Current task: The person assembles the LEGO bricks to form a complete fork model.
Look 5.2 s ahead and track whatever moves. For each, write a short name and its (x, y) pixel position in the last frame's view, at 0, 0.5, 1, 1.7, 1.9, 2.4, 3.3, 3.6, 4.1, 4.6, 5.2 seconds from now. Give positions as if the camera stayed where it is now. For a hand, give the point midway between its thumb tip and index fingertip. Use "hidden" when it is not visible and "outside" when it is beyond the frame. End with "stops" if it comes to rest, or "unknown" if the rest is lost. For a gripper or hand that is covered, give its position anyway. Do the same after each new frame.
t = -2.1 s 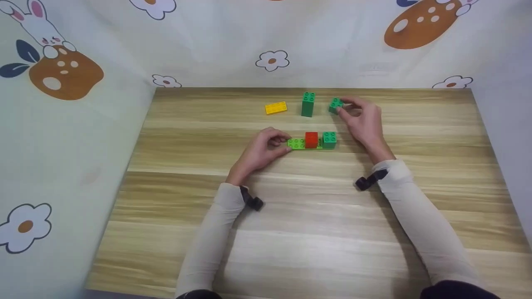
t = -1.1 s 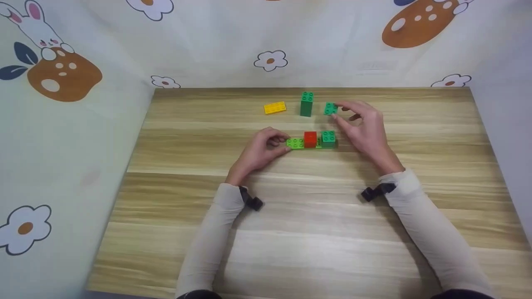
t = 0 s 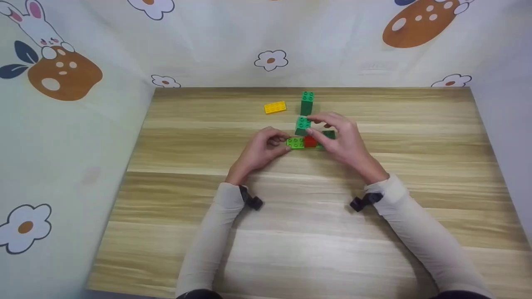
small green square brick: (303, 125) (294, 133) (293, 138) stops
right hand: (304, 127) (294, 135) (292, 139) (293, 140) (293, 141) (293, 139) (291, 139) (291, 140) (291, 140) (309, 140) (322, 148)

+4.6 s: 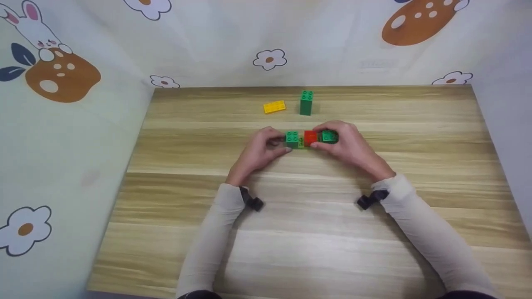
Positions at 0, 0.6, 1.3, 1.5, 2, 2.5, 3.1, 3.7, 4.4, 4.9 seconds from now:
small green square brick: (292, 139) (292, 139) (292, 139) (292, 139) (292, 139) (292, 139) (295, 127) (291, 132) (292, 133) (290, 138)
lime plate with red and green bricks: (310, 140) (310, 140) (310, 140) (310, 140) (310, 140) (310, 140) (314, 130) (311, 134) (312, 135) (309, 140)
flat yellow plate: (274, 107) (274, 107) (274, 107) (274, 107) (276, 106) (279, 106) (287, 115) (306, 146) (308, 148) (308, 152)
left hand: (286, 146) (285, 146) (270, 124) (266, 113) (266, 110) (268, 112) (275, 121) (293, 147) (295, 147) (286, 145)
right hand: (309, 140) (321, 147) (321, 147) (321, 147) (321, 147) (321, 146) (326, 136) (324, 138) (324, 140) (322, 145)

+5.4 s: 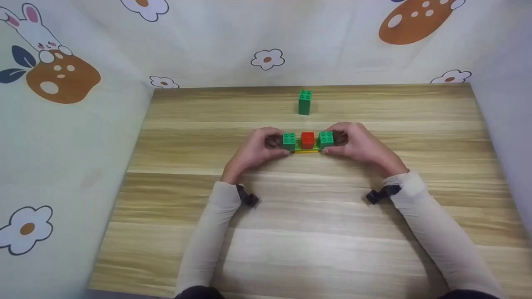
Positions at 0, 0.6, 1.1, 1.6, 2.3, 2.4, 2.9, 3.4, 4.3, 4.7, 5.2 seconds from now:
left hand: (285, 150) (284, 152) (284, 150) (283, 149) (283, 150) (283, 151) (283, 150) (286, 139) (297, 102) (298, 99) (294, 106)

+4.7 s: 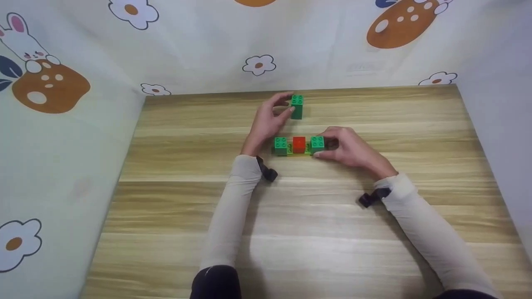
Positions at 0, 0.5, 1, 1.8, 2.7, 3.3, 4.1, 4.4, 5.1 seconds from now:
small green square brick: (280, 146) (280, 146) (280, 145) (279, 141) (277, 131) stops
lime plate with red and green bricks: (299, 147) (299, 147) (298, 145) (298, 141) (298, 132) stops
flat yellow plate: (299, 155) (299, 155) (298, 155) (299, 150) (298, 142) stops
tall green brick: (297, 106) (294, 112) (288, 120) (291, 125) (293, 145) (297, 146) stops
left hand: (291, 103) (287, 110) (281, 119) (283, 126) (282, 138) (289, 143) (271, 135) stops
right hand: (310, 153) (310, 154) (311, 151) (314, 143) (314, 137) (314, 133) stops

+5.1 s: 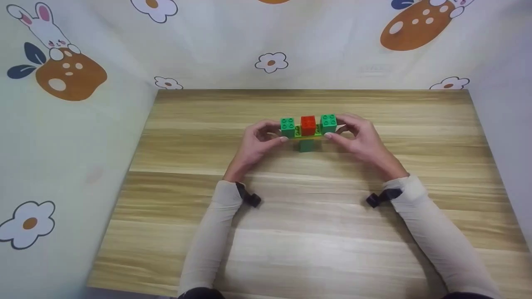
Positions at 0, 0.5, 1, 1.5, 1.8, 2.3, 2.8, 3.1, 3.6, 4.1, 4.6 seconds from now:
tall green brick: (307, 145) (307, 145) (306, 145) (305, 146) (306, 147) (306, 152) (306, 153) (306, 153) (307, 155) (307, 159) (308, 160)
left hand: (281, 135) (281, 135) (281, 135) (280, 131) (279, 126) (279, 125) (280, 126) (281, 128) (281, 132) (282, 138) (282, 141)

